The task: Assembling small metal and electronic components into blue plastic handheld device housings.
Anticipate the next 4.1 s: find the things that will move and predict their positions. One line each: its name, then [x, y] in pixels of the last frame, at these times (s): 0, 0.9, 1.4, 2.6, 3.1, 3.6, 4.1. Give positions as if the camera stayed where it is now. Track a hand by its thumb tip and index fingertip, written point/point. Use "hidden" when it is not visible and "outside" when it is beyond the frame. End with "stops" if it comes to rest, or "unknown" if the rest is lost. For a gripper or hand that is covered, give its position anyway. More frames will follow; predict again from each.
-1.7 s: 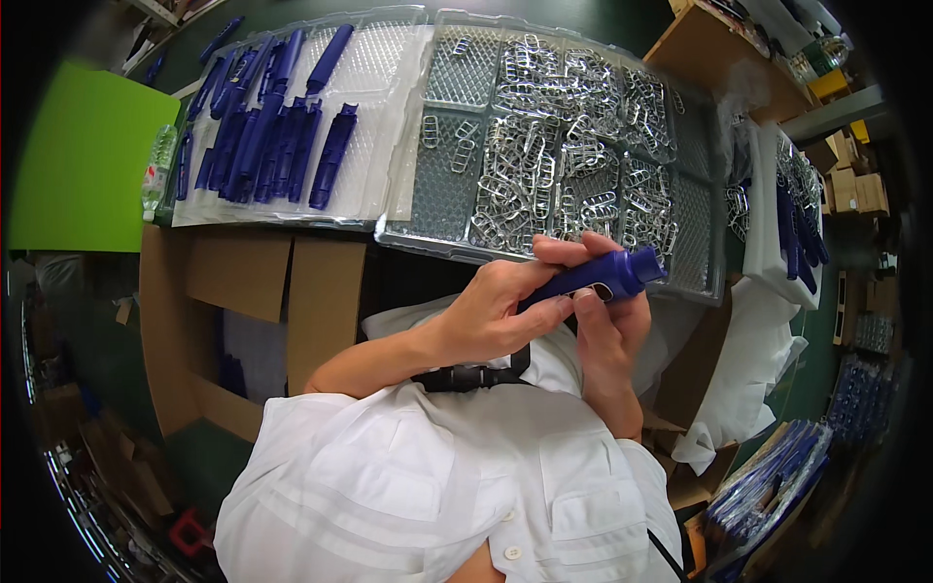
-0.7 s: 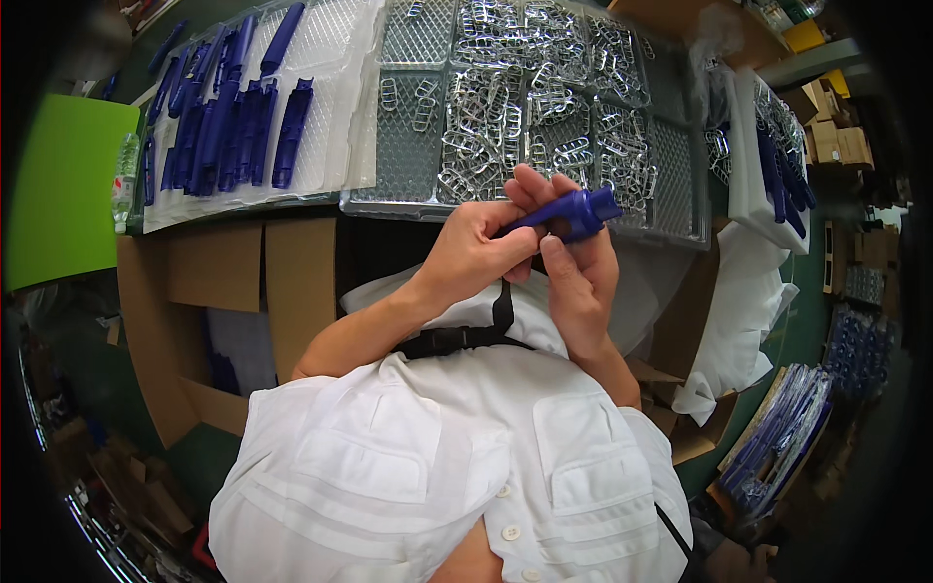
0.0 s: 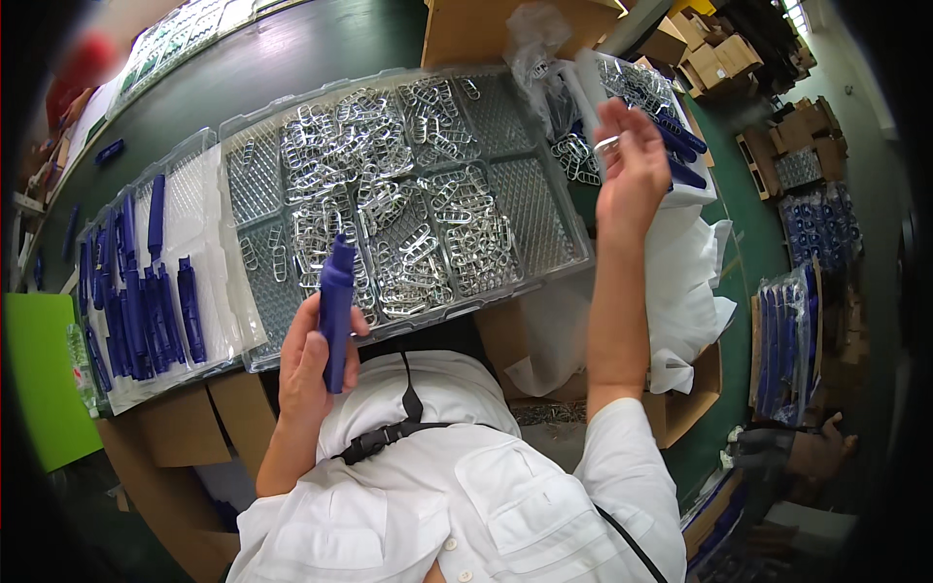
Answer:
blue plastic housing: [337, 313] [308, 331] [330, 281] [382, 313] stops
chrome oval button frame: [606, 143] [436, 182] hidden hidden hidden hidden hidden
chrome oval button frame: hidden hidden [376, 309] [373, 326] [369, 332] [376, 331] hidden
left hand: [315, 331]/[339, 289] [280, 335]/[315, 300] [355, 308]/[348, 264] [372, 348]/[385, 315] [371, 354]/[386, 324] [368, 356]/[382, 330] [379, 329]/[387, 340]
right hand: [623, 128]/[624, 108] [438, 191]/[434, 175] [399, 329]/[385, 314] [393, 311]/[385, 297] [386, 311]/[385, 305] [385, 301]/[386, 253] [386, 312]/[381, 295]

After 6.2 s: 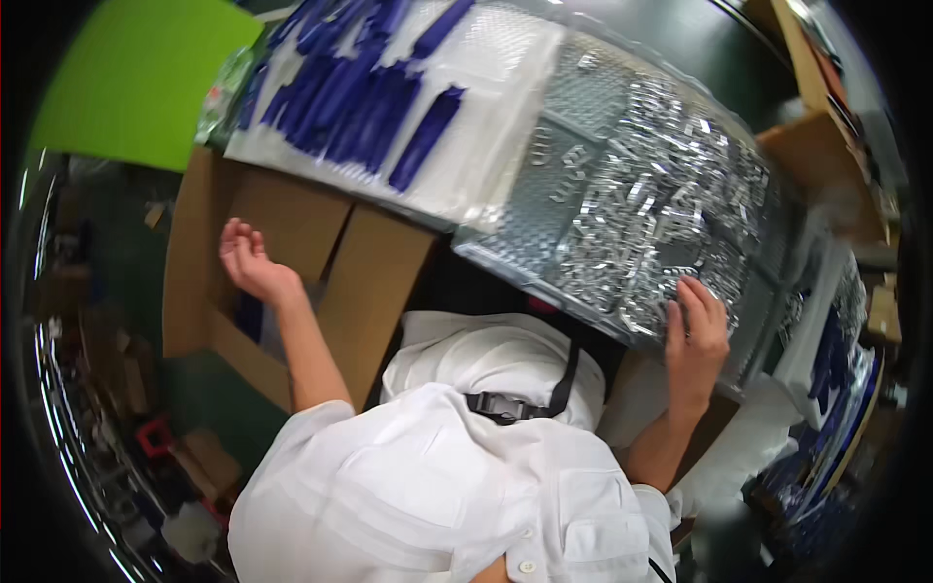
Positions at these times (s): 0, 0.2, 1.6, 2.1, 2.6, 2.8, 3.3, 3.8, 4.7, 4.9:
blue plastic housing: hidden hidden [309, 234] [555, 285] [580, 290] [586, 299] [594, 305] [610, 295] [618, 310] [617, 287]
chrome oval button frame: hidden hidden hidden hidden [673, 311] [618, 307] [601, 306] [615, 304] [652, 314] [650, 289]
left hand: [238, 236]/[232, 220] [280, 320]/[278, 312] [294, 220]/[341, 198] [552, 249]/[593, 269] [567, 278]/[606, 269] [569, 299]/[616, 284] [572, 325]/[610, 297] [600, 315]/[609, 309] [584, 332]/[619, 284] [585, 311]/[618, 260]
right hand: [684, 309]/[688, 288] [678, 279]/[674, 260] [703, 275]/[709, 261] [670, 273]/[669, 253] [690, 304]/[699, 284] [638, 314]/[648, 298] [627, 297]/[633, 298] [623, 297]/[644, 278] [669, 312]/[693, 278] [680, 316]/[693, 297]

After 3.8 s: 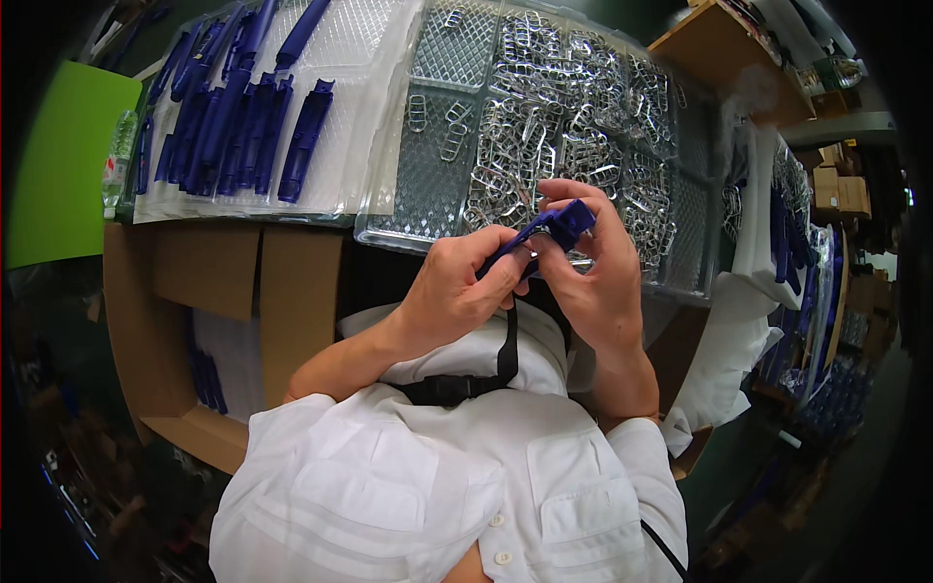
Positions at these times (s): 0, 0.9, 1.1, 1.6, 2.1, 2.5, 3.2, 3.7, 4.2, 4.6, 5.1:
blue plastic housing: [534, 240] [546, 253] [538, 230] [439, 90] outside outside stops
chrome oval button frame: [534, 245] [577, 244] [569, 220] hidden hidden hidden hidden hidden hidden hidden hidden
blue plastic housing: hidden hidden hidden hidden hidden hidden [202, 379] [233, 259] [559, 291] [557, 208] [579, 225]
chrome oval button frame: hidden hidden hidden hidden hidden hidden [597, 194] [621, 224] [591, 366] [596, 226] [713, 257]
left hand: [521, 261]/[530, 252] [507, 283]/[527, 222] [502, 261]/[519, 197] outside [191, 354]/[180, 353] [186, 415]/[179, 425] [208, 388]/[195, 391] [209, 276]/[249, 224] [573, 331]/[588, 311] [587, 260]/[585, 241] [579, 235]/[591, 216]
right hand: [539, 235]/[557, 210] [595, 238]/[612, 195] [611, 240]/[620, 217] [604, 243]/[602, 226] [608, 217]/[595, 197] [602, 204]/[601, 196] [596, 202]/[602, 183] [628, 233]/[642, 214] [603, 374]/[604, 391] [610, 240]/[629, 202] [707, 265]/[724, 256]

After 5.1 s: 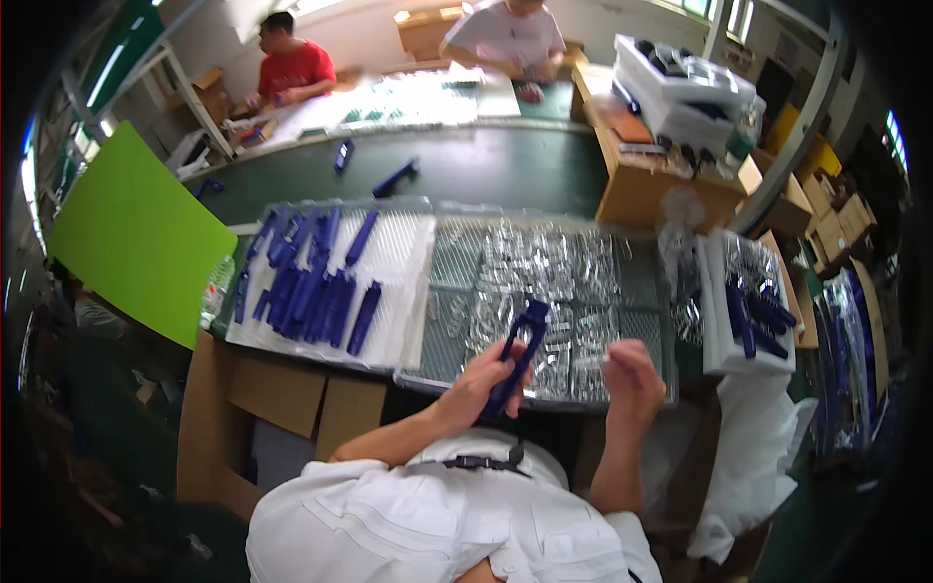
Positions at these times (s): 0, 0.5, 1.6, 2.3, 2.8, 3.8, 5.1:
blue plastic housing: [516, 359] [546, 406] [556, 393] [548, 421] [539, 396] hidden [434, 174]
chrome oval button frame: [605, 356] [535, 383] [528, 378] [540, 390] [536, 366] hidden hidden
left hand: [513, 363]/[527, 354] [516, 407]/[542, 382] [524, 381]/[525, 393] [510, 413]/[517, 371] [505, 390]/[513, 349] [281, 270]/[270, 252] [250, 482]/[243, 482]
right hand: [604, 363]/[612, 352] [550, 374]/[553, 365] [536, 369]/[540, 350] [552, 383]/[560, 368] [560, 369]/[566, 347] [557, 369]/[555, 358] [615, 312]/[617, 304]

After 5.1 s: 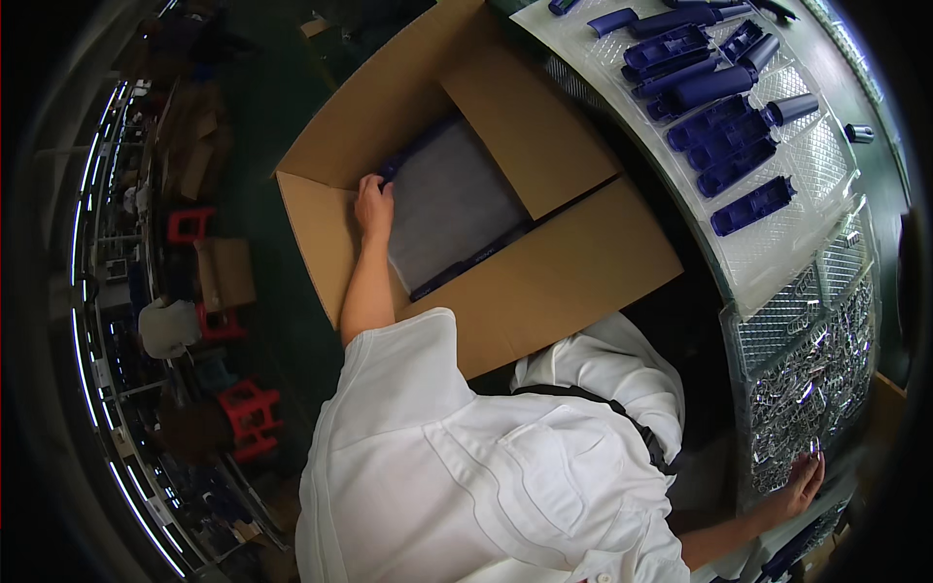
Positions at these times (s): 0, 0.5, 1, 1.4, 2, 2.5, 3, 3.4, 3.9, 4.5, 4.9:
blue plastic housing: [385, 178] [576, 187] [739, 437] [736, 451] [750, 454] [753, 444] [751, 472] stops
chrome oval button frame: [813, 449] [800, 472] [758, 457] [747, 451] [746, 452] [750, 466] [754, 480] [759, 476] [753, 479] [760, 481] [761, 485]
left hand: [391, 185]/[382, 179] [563, 168]/[584, 158] [757, 410]/[745, 437] [738, 436]/[736, 448] [732, 452]/[731, 448] [744, 444]/[732, 446] [722, 471]/[765, 456] [728, 471]/[770, 452] [722, 462]/[754, 478] [725, 462]/[768, 447] [722, 474]/[766, 454]
right hand: [816, 464]/[820, 454] [801, 486]/[807, 477] [765, 464]/[777, 465] [758, 457]/[766, 459] [764, 460]/[787, 463] [755, 447]/[772, 447] [758, 477]/[777, 479] [762, 471]/[780, 473] [758, 474]/[777, 469] [762, 483]/[781, 478] [763, 482]/[779, 475]

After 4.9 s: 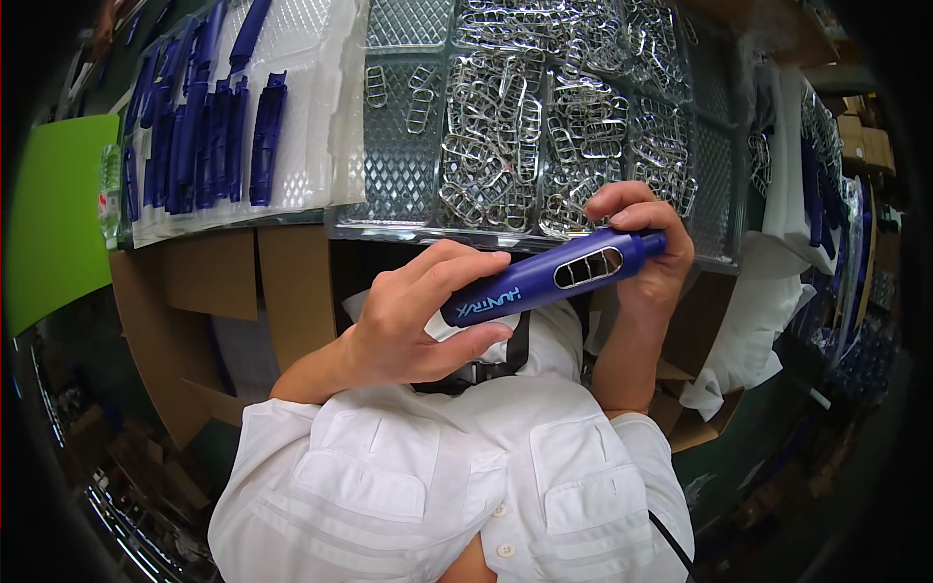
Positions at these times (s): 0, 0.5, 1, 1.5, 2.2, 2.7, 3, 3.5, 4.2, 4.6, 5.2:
blue plastic housing: [554, 275] [563, 259] [571, 268] [556, 237] [540, 244] [446, 227] [418, 219] [441, 216] [524, 207] [542, 249] [555, 244]
chrome oval button frame: [588, 267] [563, 277] [572, 285] [548, 239] [602, 226] [843, 160] hidden hidden hidden hidden hidden
chrome oval button frame: hidden hidden hidden hidden hidden hidden hidden [623, 142] [571, 254] [575, 254] [547, 254]
left hand: [503, 328]/[508, 255] [535, 290]/[541, 251] [544, 290]/[558, 243] [531, 243]/[541, 246] [526, 225]/[551, 243] [416, 218]/[449, 193] [378, 215]/[437, 190] [405, 211]/[473, 193] [545, 255]/[558, 212] [519, 276]/[548, 238] [520, 278]/[552, 250]
right hand: [597, 253]/[611, 218] [576, 295]/[581, 200] [548, 275]/[586, 228] [543, 264]/[564, 200] [620, 224]/[612, 203] [833, 146]/[841, 151] [642, 141]/[640, 125] [617, 144]/[622, 129] [588, 266]/[595, 223] [602, 249]/[616, 231] [588, 238]/[597, 237]

